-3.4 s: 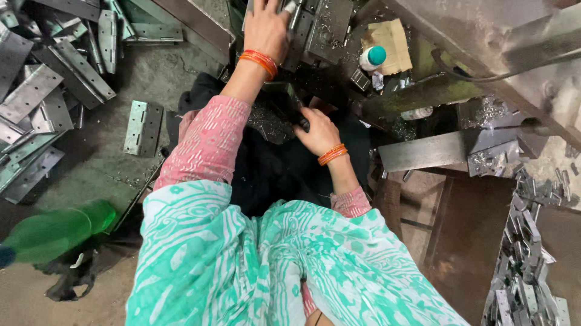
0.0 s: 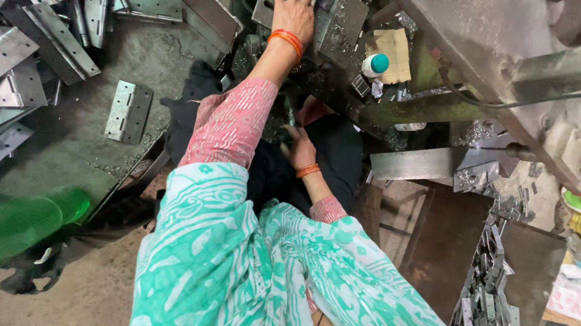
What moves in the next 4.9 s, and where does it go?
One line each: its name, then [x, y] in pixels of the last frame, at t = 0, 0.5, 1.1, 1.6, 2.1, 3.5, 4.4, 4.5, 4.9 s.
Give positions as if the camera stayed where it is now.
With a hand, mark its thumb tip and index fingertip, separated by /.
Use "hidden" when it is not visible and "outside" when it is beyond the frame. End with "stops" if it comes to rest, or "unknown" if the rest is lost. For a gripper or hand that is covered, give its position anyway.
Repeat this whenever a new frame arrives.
steel butt hinge: hidden [322, 10] [310, 24] [311, 33] [313, 35] [315, 21] stops
bent metal lever with dark grip: [290, 116] [294, 105] [296, 100] [301, 107] [301, 107] [295, 112] stops
right hand: [281, 144]/[283, 124] [293, 130]/[297, 111] [290, 123]/[294, 103] [316, 83]/[331, 62] [322, 71]/[326, 57] [288, 136]/[292, 116] [292, 136]/[295, 115] [299, 130]/[300, 109] [289, 135]/[293, 115]

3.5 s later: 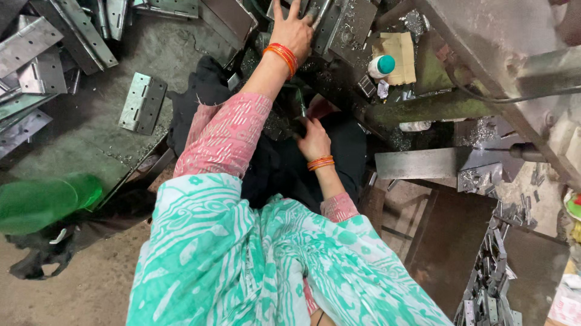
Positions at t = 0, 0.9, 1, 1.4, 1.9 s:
bent metal lever with dark grip: [302, 110] [303, 107] [304, 102] [303, 106] [306, 98]
right hand: [294, 135]/[299, 115] [298, 134]/[301, 114] [305, 129]/[306, 108] [295, 134]/[299, 114] [307, 124]/[309, 108]

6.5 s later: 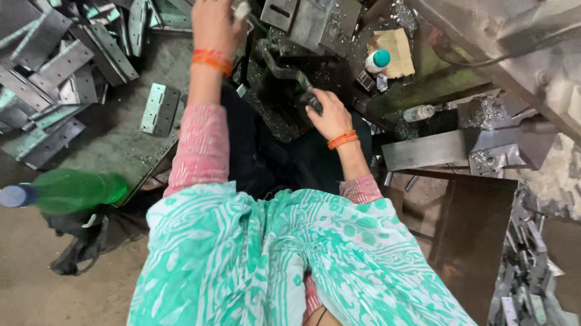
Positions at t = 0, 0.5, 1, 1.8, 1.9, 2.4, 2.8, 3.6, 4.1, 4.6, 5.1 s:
steel butt hinge: [160, 110] [160, 110] [162, 102] hidden hidden hidden hidden [152, 109] [173, 112] [155, 100] [170, 37]
bent metal lever with dark grip: [304, 84] [314, 91] stops
left hand: [233, 10]/outside [164, 116]/[145, 96] [151, 109]/[135, 91] [144, 119]/[129, 96] [142, 116]/[127, 95] [143, 110]/[123, 90] [139, 92]/[128, 91] [139, 126]/[91, 107] [143, 124]/[95, 109] [132, 102]/[92, 79] [142, 48]/[128, 24]
right hand: [307, 111]/[313, 93] [334, 159]/[344, 143] [339, 179]/[351, 166] [328, 183]/[333, 167] [326, 184]/[331, 168] [343, 177]/[354, 166] [331, 176]/[342, 164] [343, 168]/[344, 160] [322, 150]/[319, 143] [317, 146]/[314, 138] [306, 144]/[302, 137]

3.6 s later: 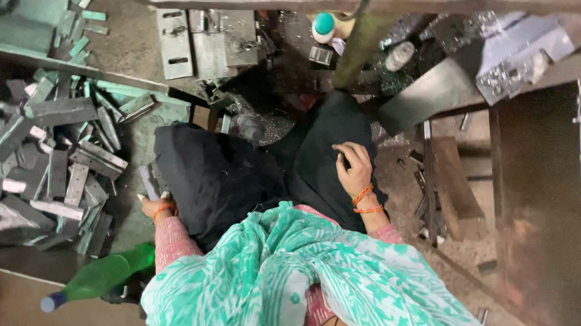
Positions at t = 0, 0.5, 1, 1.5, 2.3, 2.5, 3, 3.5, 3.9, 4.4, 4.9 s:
steel butt hinge: [149, 182] [159, 180] [128, 186] [88, 149] [214, 59] [214, 49] [218, 42] [218, 41] [216, 32] stops
bent metal lever with dark grip: [243, 116] [243, 116] [243, 116] [243, 116] [243, 116] [243, 116] [260, 117] [258, 113] [267, 123] [264, 113] [269, 123]
left hand: [167, 187]/[129, 189] [166, 186]/[129, 192] [146, 177]/[111, 176] [123, 139]/[101, 130] [243, 79]/[235, 62] [242, 69]/[234, 47] [245, 69]/[241, 57] [240, 59]/[237, 42] [242, 48]/[238, 43] [242, 43]/[239, 38] [245, 38]/[241, 29]
right hand: [339, 155]/[335, 147] [314, 145]/[307, 140] [309, 141]/[302, 136] [298, 144]/[290, 140] [314, 144]/[307, 138] [310, 128]/[302, 122] [282, 140]/[279, 123] [281, 141]/[279, 120] [284, 149]/[277, 128] [285, 138]/[280, 116] [282, 147]/[276, 127]

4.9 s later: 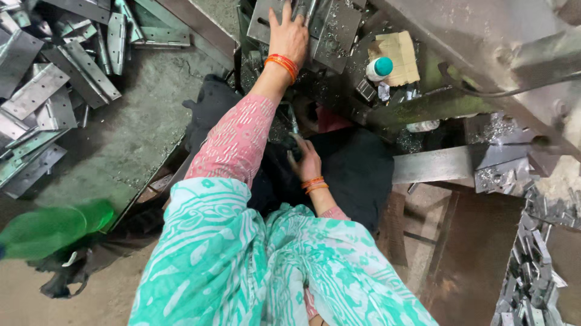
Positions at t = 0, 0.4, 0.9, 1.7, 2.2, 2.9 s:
steel butt hinge: [310, 18] [309, 16] [309, 20] [300, 33] [302, 27] [313, 48]
bent metal lever with dark grip: [294, 125] [299, 113] [294, 125] [298, 108] [301, 109] [306, 117]
left hand: [303, 33]/[302, 22] [306, 25]/[304, 8] [303, 20]/[302, 17] [294, 65]/[289, 52] [294, 50]/[302, 33] [287, 36]/[285, 7]
right hand: [286, 150]/[291, 130] [298, 136]/[305, 118] [287, 153]/[290, 131] [297, 135]/[300, 114] [304, 120]/[311, 103] [330, 72]/[336, 64]

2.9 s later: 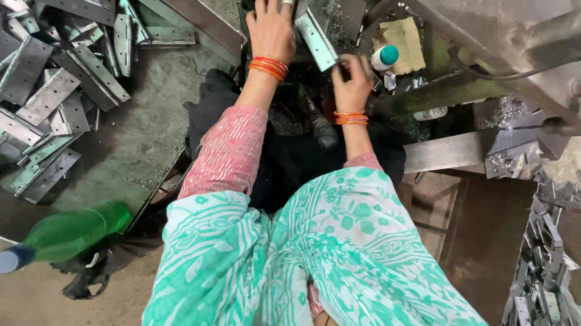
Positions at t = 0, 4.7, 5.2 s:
bent metal lever with dark grip: [313, 110] [310, 85] [313, 83]
right hand: [335, 63]/[341, 56] [319, 111]/[327, 90] [322, 109]/[329, 87]

